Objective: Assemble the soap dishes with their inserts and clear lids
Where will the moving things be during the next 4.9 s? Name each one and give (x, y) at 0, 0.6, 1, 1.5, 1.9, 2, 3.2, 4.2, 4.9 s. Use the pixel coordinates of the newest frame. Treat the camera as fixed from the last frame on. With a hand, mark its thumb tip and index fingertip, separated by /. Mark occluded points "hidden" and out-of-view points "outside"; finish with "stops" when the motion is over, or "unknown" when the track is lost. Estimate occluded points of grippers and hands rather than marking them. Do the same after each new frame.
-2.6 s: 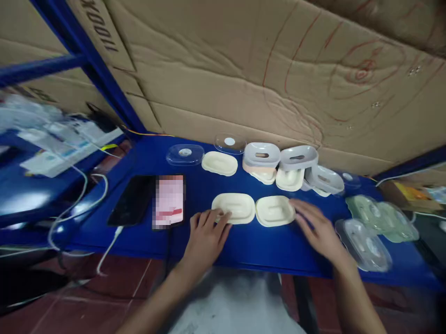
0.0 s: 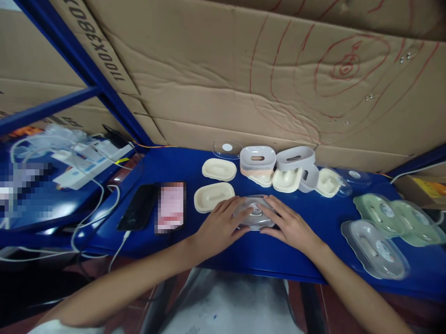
cream soap dish base: (213, 197) (211, 195) (235, 206) (237, 207) (233, 215) (232, 215) (235, 203) hidden hidden
gray slotted insert: (255, 213) (259, 211) (296, 207) (304, 207) stops
gray slotted insert: (258, 157) (258, 157) (258, 157) (257, 152) (240, 202) (239, 202) (237, 200) (236, 203) (233, 202)
clear lid with sticker: (255, 210) (260, 208) (297, 205) (306, 204) stops
clear lid with sticker: hidden hidden hidden hidden (255, 149) (255, 149) (257, 148) (235, 198) (233, 198)
left hand: (247, 226)/(255, 210) (231, 215)/(239, 199) (226, 224)/(240, 217) (229, 215)/(243, 190) (225, 218)/(233, 200) (226, 217)/(232, 204) (226, 213)/(232, 204) (230, 215)/(231, 178) (228, 216)/(235, 185)
right hand: (263, 229)/(257, 204) (271, 227)/(267, 206) (302, 217)/(297, 194) (263, 168)/(260, 161) (243, 223)/(240, 210) (242, 223)/(237, 210) (271, 147)/(269, 144) (246, 218)/(241, 201) (244, 219)/(235, 201)

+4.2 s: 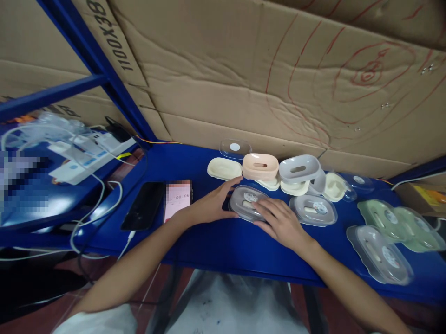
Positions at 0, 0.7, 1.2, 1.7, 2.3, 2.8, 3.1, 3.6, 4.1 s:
cream soap dish base: (224, 168) (224, 168) (224, 168) (224, 168) (241, 196) (240, 212) (242, 204) stops
gray slotted insert: (249, 205) (246, 204) (213, 163) (191, 157) stops
peach slotted insert: (260, 165) (260, 165) (260, 165) (260, 165) (260, 168) (242, 197) (243, 203) stops
clear lid with sticker: (249, 200) (246, 200) (211, 159) (191, 153) stops
clear lid with sticker: (235, 148) (235, 148) (235, 148) (235, 148) (235, 148) (235, 148) (235, 148) (237, 149) (243, 158)
left hand: (239, 217)/(242, 180) (237, 217)/(245, 187) (208, 172)/(204, 149) (202, 172)/(209, 157) (227, 211)/(232, 205) (224, 215)/(240, 180) (225, 220)/(238, 189) (229, 160)/(235, 139) (227, 160)/(233, 159)
right hand: (257, 220)/(252, 204) (253, 221)/(246, 203) (256, 217)/(259, 190) (260, 210)/(254, 192) (266, 185)/(263, 175) (249, 212)/(241, 203) (244, 223)/(240, 207) (247, 220)/(240, 210) (248, 221)/(243, 206)

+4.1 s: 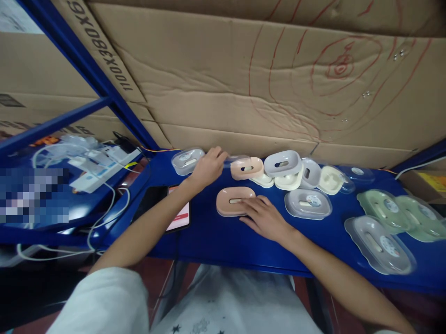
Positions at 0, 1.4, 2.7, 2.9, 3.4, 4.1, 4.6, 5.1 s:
cream soap dish base: (263, 180) (263, 180) (263, 180) (258, 175) (240, 200) (230, 210) (227, 200) (227, 198)
peach slotted insert: (236, 200) (235, 200) (219, 167) (213, 170) stops
peach slotted insert: (247, 168) (247, 168) (246, 190) (252, 204) (256, 191) (238, 199) stops
clear lid with sticker: (236, 159) (235, 197) (217, 166) (212, 167) stops
clear lid with sticker: hidden hidden hidden hidden (288, 158) (288, 158) (288, 158) (275, 158)
left hand: (221, 162)/(227, 160) (228, 211)/(238, 195) (219, 177)/(224, 165) (238, 183)/(250, 178) (228, 204)/(230, 203) (227, 212)/(234, 197) (226, 212)/(233, 199) (230, 212)/(235, 186)
right hand: (243, 217)/(237, 203) (250, 209)/(241, 191) (251, 206)/(238, 197) (251, 224)/(240, 214) (257, 205)/(249, 195) (246, 216)/(233, 204) (264, 193)/(255, 182) (283, 174)/(282, 161)

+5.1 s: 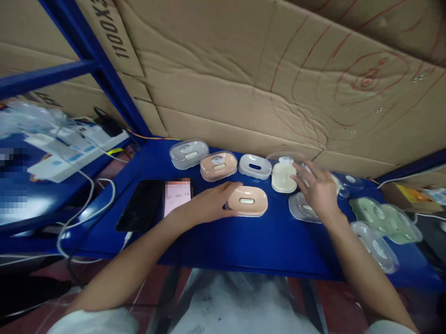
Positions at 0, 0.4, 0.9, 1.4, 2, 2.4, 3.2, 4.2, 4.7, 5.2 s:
cream soap dish base: (284, 177) (284, 177) (284, 177) (280, 181) (257, 195) (252, 192) (246, 200) (244, 196) hidden hidden
gray slotted insert: (255, 166) (255, 166) (255, 166) (255, 166) (255, 166) (255, 166) (257, 183) (247, 197) (249, 199) (244, 195)
gray slotted insert: (310, 178) (310, 178) (310, 178) (310, 178) (310, 178) (310, 178) (310, 178) (309, 178) (288, 180) (288, 180)
peach slotted insert: (247, 200) (247, 199) (246, 198) (208, 152) (214, 153) stops
clear lid with sticker: (286, 161) (249, 195) (246, 195) (208, 148) (213, 149) stops
clear lid with sticker: hidden (310, 170) (310, 170) (310, 170) (310, 170) (310, 170) (310, 170) (311, 172) (258, 193) (246, 192)
left hand: (237, 213)/(243, 186) (237, 214)/(245, 182) (237, 213)/(242, 182) (209, 165)/(197, 142) (211, 168)/(216, 153) (211, 166)/(216, 152) (237, 203)/(249, 189) (236, 208)/(242, 203) (239, 211)/(248, 185) (239, 208)/(246, 183)
right hand: (293, 178)/(293, 165) (264, 211)/(260, 198) (263, 213)/(259, 195) (269, 202)/(270, 190) (265, 215)/(255, 215) (267, 212)/(253, 210) (263, 197)/(257, 191) (316, 169)/(316, 163) (268, 195)/(262, 191) (254, 206)/(247, 190)

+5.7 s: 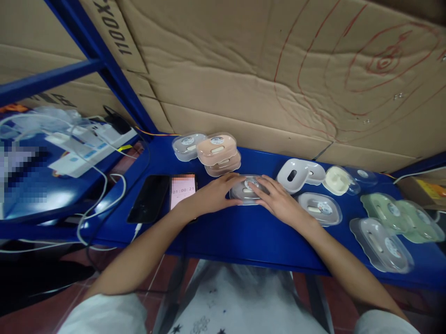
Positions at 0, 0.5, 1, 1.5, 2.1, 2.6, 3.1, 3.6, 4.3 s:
cream soap dish base: hidden hidden hidden hidden hidden hidden (308, 172) (289, 179) (288, 186)
gray slotted insert: (246, 190) (246, 191) (251, 191) (252, 189) (254, 190) (262, 157) stops
gray slotted insert: (292, 175) (292, 175) (292, 175) (292, 175) (292, 175) (297, 168) (251, 190) (247, 187) (244, 177)
gray slotted insert: (315, 173) (315, 173) (315, 173) (315, 173) (315, 173) (315, 173) (315, 173) (292, 178) (258, 211)
clear lid with sticker: (247, 186) (248, 188) (251, 188) (253, 186) (253, 187) (262, 153) stops
left hand: (242, 202)/(248, 178) (240, 206)/(247, 178) (241, 202)/(247, 192) (242, 201)/(245, 192) (242, 199)/(246, 193) (241, 196)/(245, 192) (240, 203)/(249, 195) (240, 203)/(243, 195) (239, 190)/(240, 185)
right hand: (257, 201)/(248, 184) (255, 206)/(247, 186) (261, 205)/(254, 183) (264, 204)/(260, 183) (264, 206)/(260, 186) (271, 172)/(275, 156) (285, 195)/(269, 183) (289, 188)/(284, 178) (251, 234)/(248, 216)

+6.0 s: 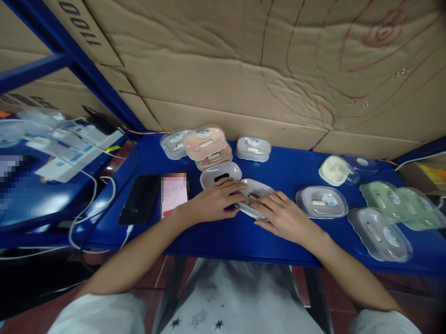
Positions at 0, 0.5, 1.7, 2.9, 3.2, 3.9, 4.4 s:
cream soap dish base: (334, 170) (334, 170) hidden (322, 171) stops
gray slotted insert: (255, 198) (254, 198) (253, 197) (251, 204) (252, 205) (242, 196) (272, 177)
clear lid with sticker: (348, 174) (348, 174) hidden (255, 171) (260, 172) (247, 188) (275, 172)
left hand: (239, 207)/(248, 202) (239, 210)/(243, 203) (242, 208)/(243, 204) (241, 214)/(241, 212) (242, 213)/(241, 210) (237, 201)/(245, 190) (173, 204)/(171, 187)

